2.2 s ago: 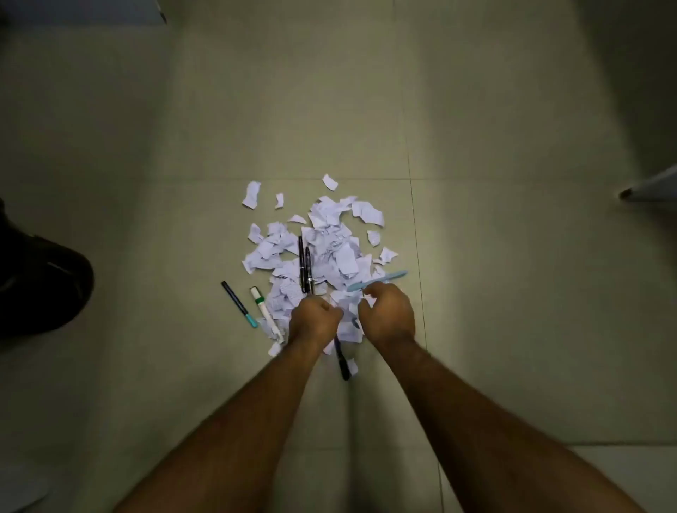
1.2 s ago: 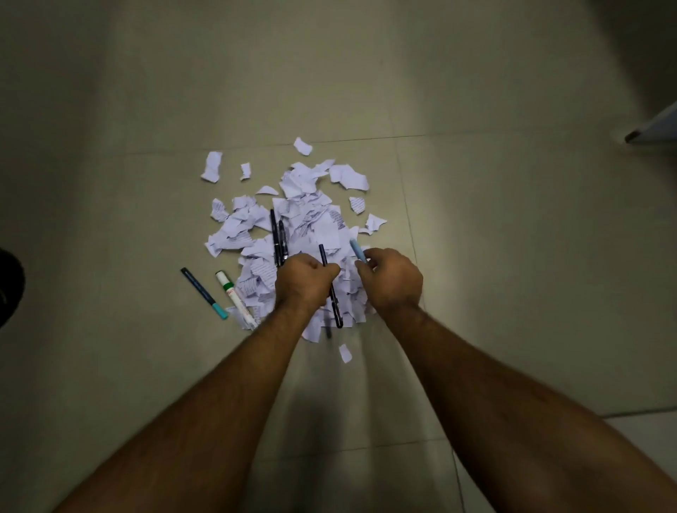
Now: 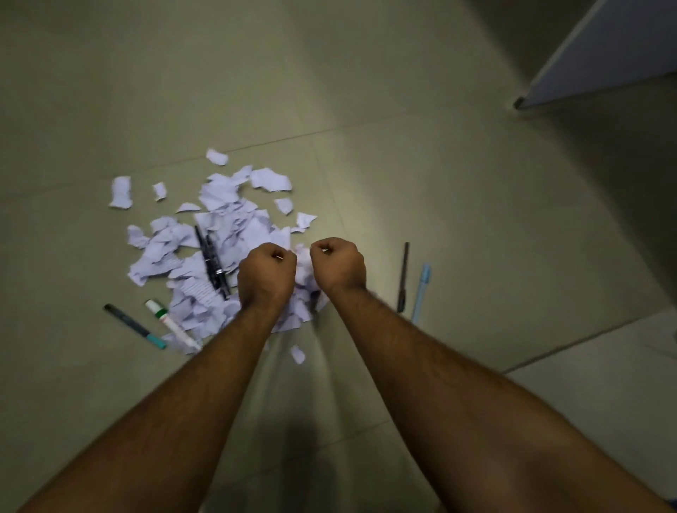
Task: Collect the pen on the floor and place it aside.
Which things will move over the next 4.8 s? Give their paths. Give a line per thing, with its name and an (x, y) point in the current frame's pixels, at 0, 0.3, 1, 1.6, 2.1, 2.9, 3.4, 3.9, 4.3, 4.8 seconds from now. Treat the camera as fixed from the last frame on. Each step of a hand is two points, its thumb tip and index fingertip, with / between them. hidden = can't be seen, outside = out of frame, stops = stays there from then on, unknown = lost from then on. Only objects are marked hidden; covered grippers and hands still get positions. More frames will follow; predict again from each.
glossy black pen with silver trim: (206, 257) (206, 257) (210, 251) (252, 225) (401, 257) (413, 273) stops
glossy black pen with silver trim: (218, 267) (218, 267) (223, 268) (303, 245) (416, 278) (415, 289) stops
dark marker with teal cap: (135, 326) (135, 326) (135, 326) (135, 326) (135, 326) (135, 326) (135, 326) (136, 330) (157, 282) (308, 241)
white marker with green cap: (172, 325) (172, 325) (172, 325) (172, 325) (172, 325) (172, 325) (172, 325) (166, 329) (189, 293) (339, 262)
left hand: (284, 251)/(287, 257) (195, 274)/(202, 273) (222, 265)/(200, 273) (264, 246)/(265, 248) (402, 280)/(401, 280) (338, 277)/(340, 276) (192, 304)/(194, 305) (144, 331)/(132, 341) (168, 292)/(165, 300) (311, 256)/(305, 263)
right hand: (317, 248)/(312, 245) (218, 268)/(217, 275) (222, 268)/(231, 267) (297, 253)/(302, 256) (416, 280)/(419, 284) (357, 284)/(351, 284) (210, 297)/(212, 300) (164, 336)/(181, 320) (178, 304)/(195, 300) (330, 254)/(335, 269)

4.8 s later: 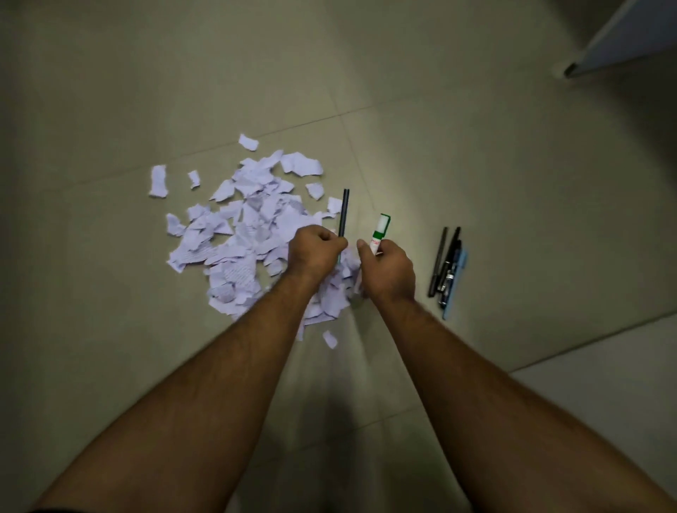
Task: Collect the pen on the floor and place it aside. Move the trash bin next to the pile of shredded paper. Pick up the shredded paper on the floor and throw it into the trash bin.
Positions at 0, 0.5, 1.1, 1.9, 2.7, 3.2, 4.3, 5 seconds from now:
dark marker with teal cap: (343, 226) (436, 259) stops
white marker with green cap: (373, 248) (473, 294) (467, 274) stops
bunch of white paper scraps: hidden hidden hidden hidden hidden hidden (270, 280) (283, 286)
left hand: (345, 241)/(339, 249) (435, 277)/(431, 279) (421, 268)/(417, 268) outside outside outside (266, 300)/(242, 283) (270, 293)/(263, 279)
right hand: (364, 239)/(369, 255) (467, 288)/(471, 295) (451, 272)/(448, 267) (65, 278)/(75, 278) outside outside (278, 276)/(288, 255) (295, 285)/(291, 282)

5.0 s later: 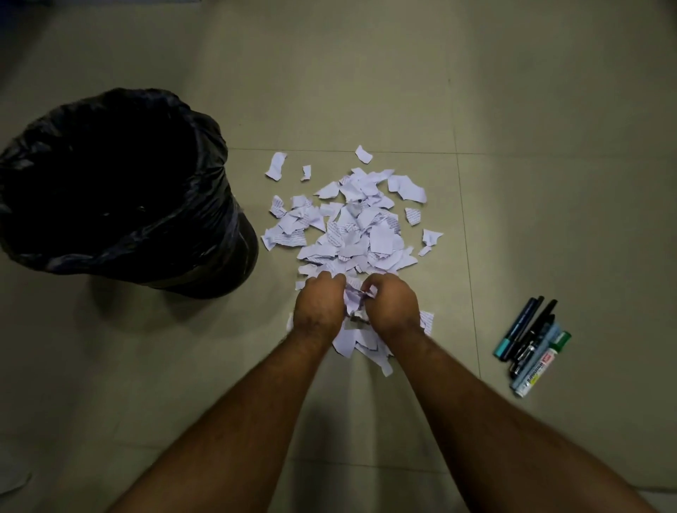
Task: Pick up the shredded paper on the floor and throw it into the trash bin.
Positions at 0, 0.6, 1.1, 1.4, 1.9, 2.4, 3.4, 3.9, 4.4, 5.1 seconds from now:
bunch of white paper scraps: (357, 296) (326, 252) (79, 108) (121, 192) hidden hidden hidden hidden hidden hidden
bunch of white paper scraps: hidden hidden hidden hidden hidden (363, 238) (364, 247) (261, 124) (117, 157) (149, 209)
left hand: (343, 298)/(340, 283) (301, 260)/(302, 249) (63, 100)/(65, 99) (85, 165)/(91, 151) (116, 121)/(131, 99) (352, 257)/(347, 234) (333, 233)/(337, 228) (220, 134)/(212, 166) (95, 153)/(76, 157) (296, 185)/(295, 165)
right hand: (368, 299)/(365, 295) (348, 247)/(343, 241) (88, 74)/(75, 62) (102, 150)/(115, 128) (149, 61)/(146, 61) (373, 254)/(378, 240) (392, 237)/(390, 245) (289, 116)/(284, 136) (96, 160)/(113, 166) (320, 157)/(316, 140)

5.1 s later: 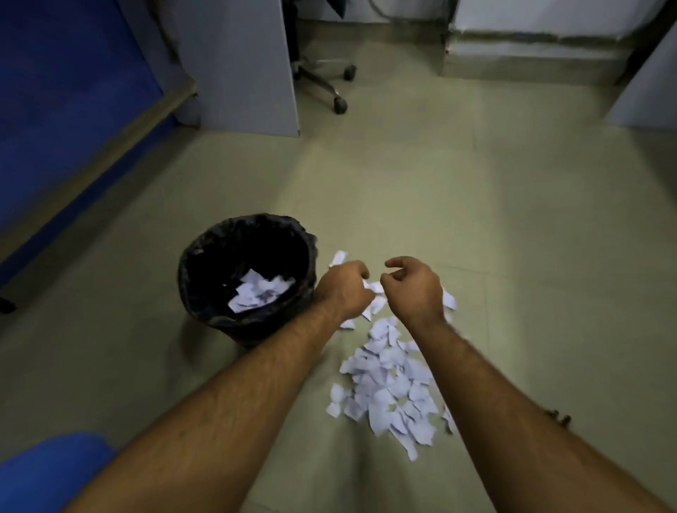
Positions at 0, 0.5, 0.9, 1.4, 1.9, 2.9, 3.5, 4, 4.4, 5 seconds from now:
bunch of white paper scraps: (387, 389) (390, 391) (392, 378) (392, 380) (391, 342) (261, 287) stops
left hand: (368, 291)/(367, 276) (379, 417)/(350, 374) (377, 406)/(373, 346) (385, 395)/(378, 386) (367, 347)/(370, 355) (244, 262)/(244, 248) (375, 303)/(381, 310) (387, 417)/(368, 399) (398, 412)/(394, 395) (423, 446)/(412, 418)
right hand: (389, 277)/(386, 265) (390, 417)/(421, 388) (393, 392)/(413, 351) (401, 391)/(402, 385) (412, 350)/(407, 350) (263, 262)/(261, 246) (391, 290)/(388, 282) (399, 422)/(423, 409) (417, 398)/(418, 382) (427, 390)/(436, 386)

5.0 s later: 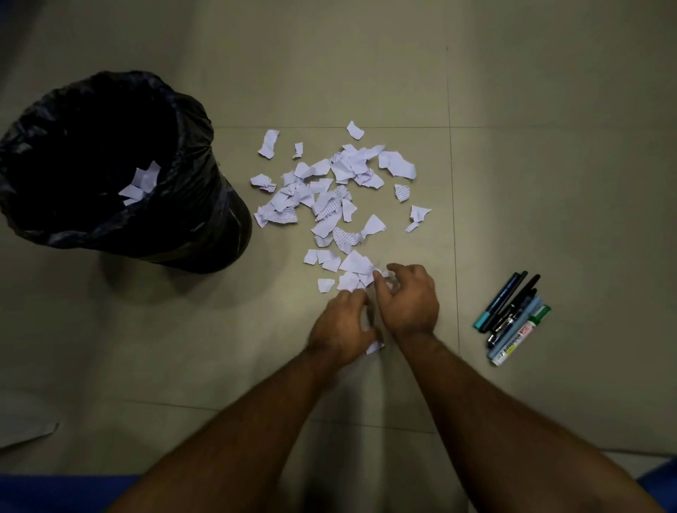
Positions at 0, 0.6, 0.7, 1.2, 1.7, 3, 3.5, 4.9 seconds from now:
bunch of white paper scraps: (334, 220) (344, 238) (336, 216) (331, 197) (346, 226) (143, 188) stops
bunch of white paper scraps: hidden hidden hidden hidden hidden hidden (317, 258) (349, 269)
left hand: (377, 330)/(366, 305) (335, 253)/(326, 227) (327, 237)/(318, 194) (318, 222)/(320, 220) (314, 238)/(323, 234) (70, 138)/(76, 119) (305, 201)/(301, 191) (331, 277)/(332, 274)
right hand: (380, 274)/(391, 268) (346, 257)/(369, 224) (339, 239)/(362, 201) (334, 224)/(334, 210) (367, 231)/(362, 235) (97, 113)/(105, 95) (318, 200)/(328, 185) (357, 277)/(356, 278)

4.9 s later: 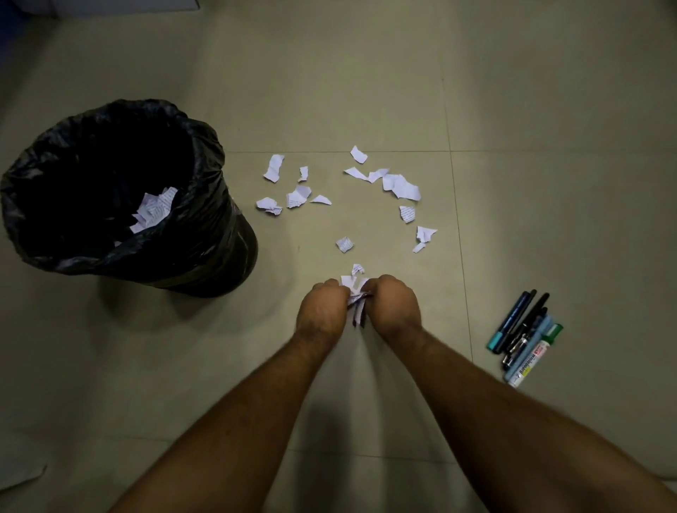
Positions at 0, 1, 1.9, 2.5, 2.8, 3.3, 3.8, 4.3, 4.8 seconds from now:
bunch of white paper scraps: (357, 291) (165, 132) (153, 209) (153, 209) (153, 209) (153, 209) (153, 209) hidden hidden
bunch of white paper scraps: hidden (130, 428) (130, 428) (363, 297) (358, 276) (350, 284) (339, 273) hidden hidden
left hand: (341, 300)/(340, 297) (96, 114)/(106, 109) (307, 229)/(309, 220) (366, 298)/(352, 293) (350, 289)/(341, 239) (347, 284)/(344, 283) (335, 277)/(332, 290) (173, 83)/(173, 156) (133, 159)/(151, 148)
right hand: (367, 300)/(365, 300) (140, 121)/(131, 125) (319, 201)/(318, 198) (367, 308)/(373, 296) (358, 279)/(375, 240) (350, 286)/(347, 275) (356, 278)/(361, 286) (188, 145)/(195, 158) (169, 150)/(160, 141)

